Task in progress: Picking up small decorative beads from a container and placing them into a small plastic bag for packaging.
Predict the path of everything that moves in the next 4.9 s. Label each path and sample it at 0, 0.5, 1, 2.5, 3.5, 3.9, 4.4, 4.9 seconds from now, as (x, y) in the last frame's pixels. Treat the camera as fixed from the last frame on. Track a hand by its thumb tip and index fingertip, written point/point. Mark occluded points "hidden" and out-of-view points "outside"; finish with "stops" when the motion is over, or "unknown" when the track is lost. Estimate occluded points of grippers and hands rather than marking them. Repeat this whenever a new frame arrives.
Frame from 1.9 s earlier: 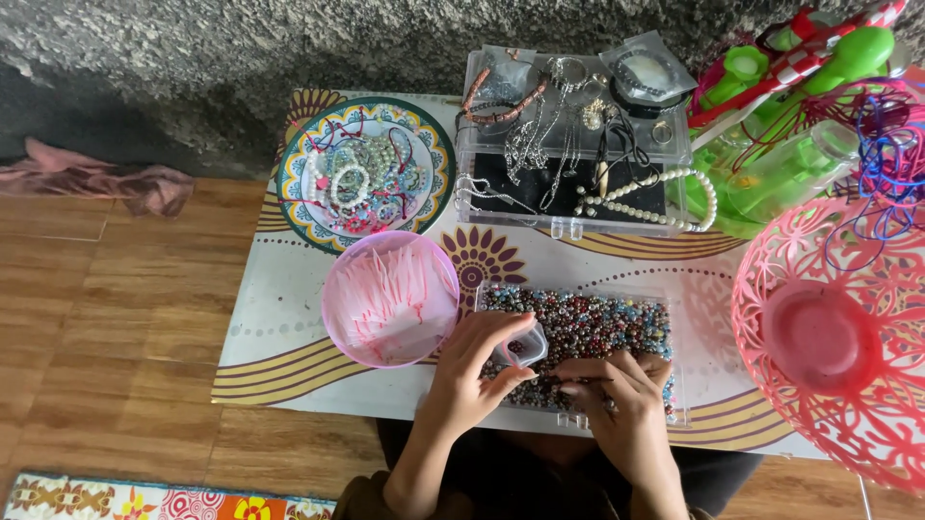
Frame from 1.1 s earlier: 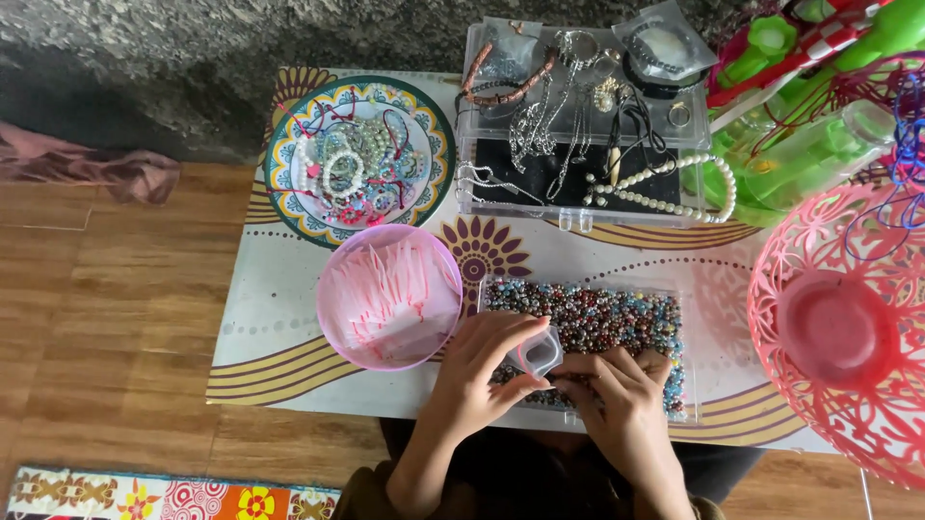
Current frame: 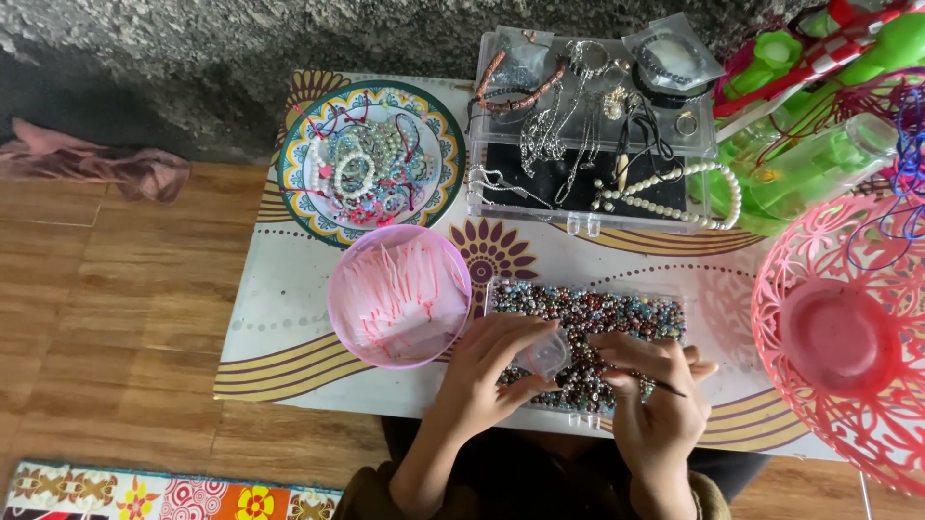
thin dark tweezers: (647, 380) (646, 385) (645, 390) hidden hidden hidden hidden (628, 391)
right hand: (613, 356)/(604, 358) (563, 374)/(565, 374) (621, 358)/(604, 371) (568, 383)/(568, 379) (564, 387)/(566, 382) (570, 388)/(568, 384) (553, 398)/(556, 385) (598, 382)/(593, 377)

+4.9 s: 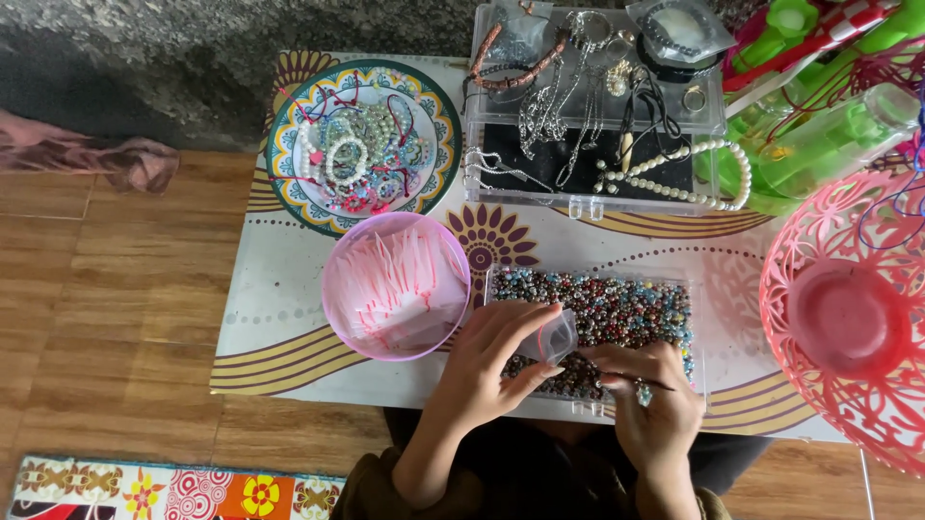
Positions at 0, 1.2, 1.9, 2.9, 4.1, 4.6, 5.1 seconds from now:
small clear zip bag with red seal: (554, 337) (586, 320) (580, 358) (527, 345) (558, 341) (549, 341) (542, 338)
left hand: (558, 362)/(557, 310) (594, 355)/(595, 315) (556, 360)/(600, 319) (527, 377)/(537, 304) (574, 374)/(568, 311) (564, 372)/(558, 308) (556, 366)/(546, 310)
right hand: (606, 370)/(600, 364) (608, 361)/(608, 357) (628, 357)/(631, 331) (641, 352)/(626, 342) (643, 344)/(626, 339) (609, 350)/(605, 337) (613, 340)/(604, 335)

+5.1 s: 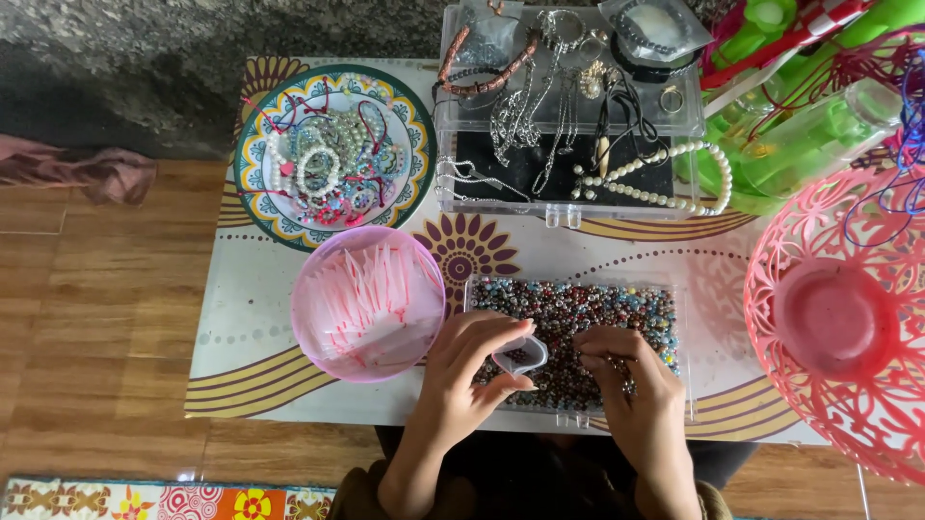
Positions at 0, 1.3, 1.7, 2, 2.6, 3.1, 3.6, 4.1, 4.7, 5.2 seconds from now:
right hand: (594, 352)/(585, 347) (582, 351)/(579, 340) (556, 325)/(554, 314) (561, 325)/(557, 316) (555, 332)/(553, 321) (564, 328)/(562, 323) (565, 332)/(557, 323) (557, 332)/(556, 322) (558, 333)/(556, 324) (568, 333)/(566, 327)

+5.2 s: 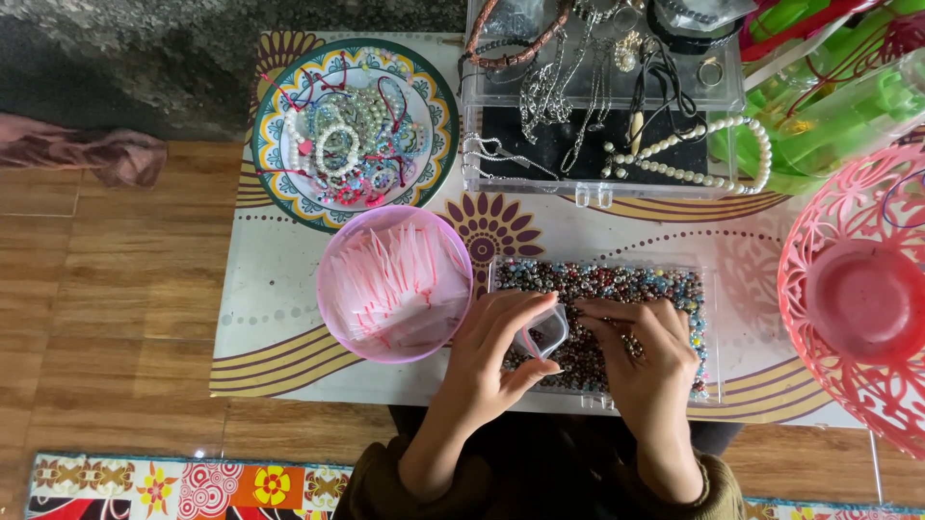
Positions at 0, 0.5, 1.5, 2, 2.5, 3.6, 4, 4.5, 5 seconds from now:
small clear zip bag with red seal: (543, 332) (545, 332) (613, 356) (609, 350) (608, 348) (619, 352) stops
thin dark tweezers: hidden (676, 335) (713, 356) (714, 356) (713, 351) (749, 375) (700, 339) (733, 363) (707, 341)
left hand: (558, 368)/(550, 298) (564, 369)/(552, 301) (631, 392)/(630, 325) (629, 398)/(623, 315) (626, 395)/(622, 315) (627, 394)/(627, 320) (623, 391)/(623, 327) stops
right hand: (594, 314)/(593, 307) (647, 315)/(657, 320) (700, 351)/(694, 345) (704, 350)/(699, 345) (694, 341)/(693, 339) (710, 366)/(720, 357) (682, 333)/(685, 329) (718, 341)/(716, 354) (694, 336)/(692, 332)

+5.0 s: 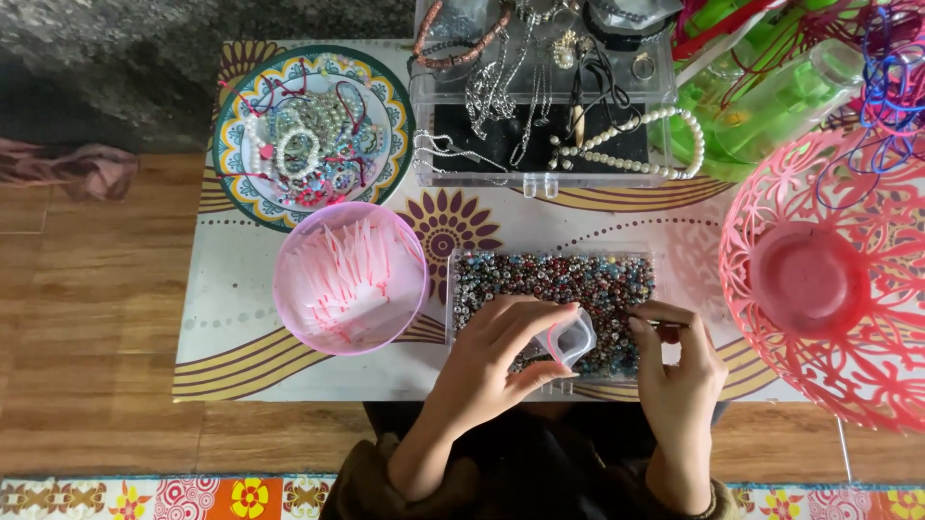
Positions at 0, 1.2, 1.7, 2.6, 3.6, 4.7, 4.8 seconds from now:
thin dark tweezers: (656, 322) (702, 379) (659, 323) (693, 367) (682, 361) (676, 338) (694, 377)
right hand: (644, 318)/(643, 314) (671, 357)/(677, 372) (646, 318)/(644, 314) (659, 354)/(666, 351) (664, 330)/(656, 348) (660, 321)/(653, 331) (663, 342)/(663, 369)

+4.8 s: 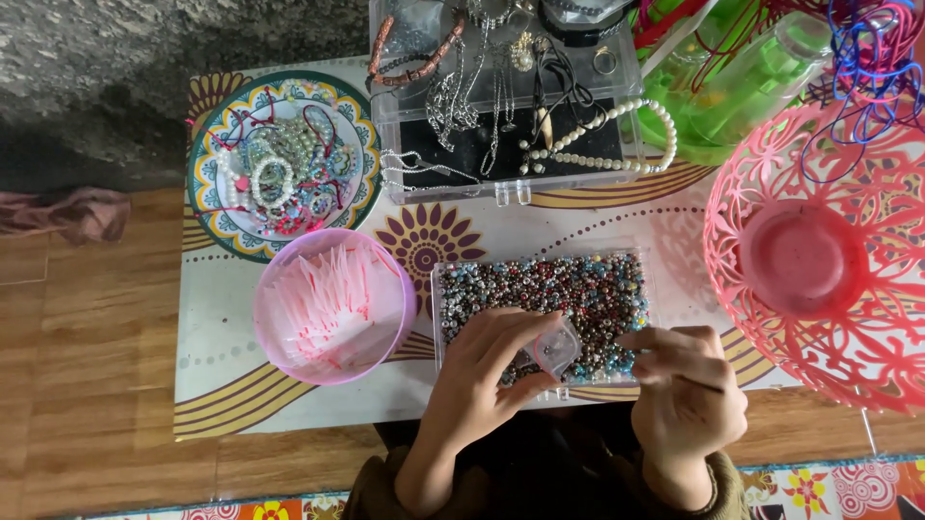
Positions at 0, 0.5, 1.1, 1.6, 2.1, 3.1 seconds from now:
small clear zip bag with red seal: (554, 347) (556, 347) (555, 346) (537, 334) (514, 328) (515, 331)
thin dark tweezers: (681, 377) (648, 311) (651, 316) (653, 317) (597, 303) (605, 331)
left hand: (563, 380)/(556, 316) (562, 380)/(554, 319) (562, 379)/(554, 318) (542, 358)/(531, 311) (522, 348)/(515, 310) (527, 356)/(516, 308)
right hand: (647, 342)/(648, 370) (633, 310)/(633, 306) (638, 311)/(635, 309) (628, 308)/(634, 300) (586, 306)/(583, 300) (583, 317)/(582, 325)

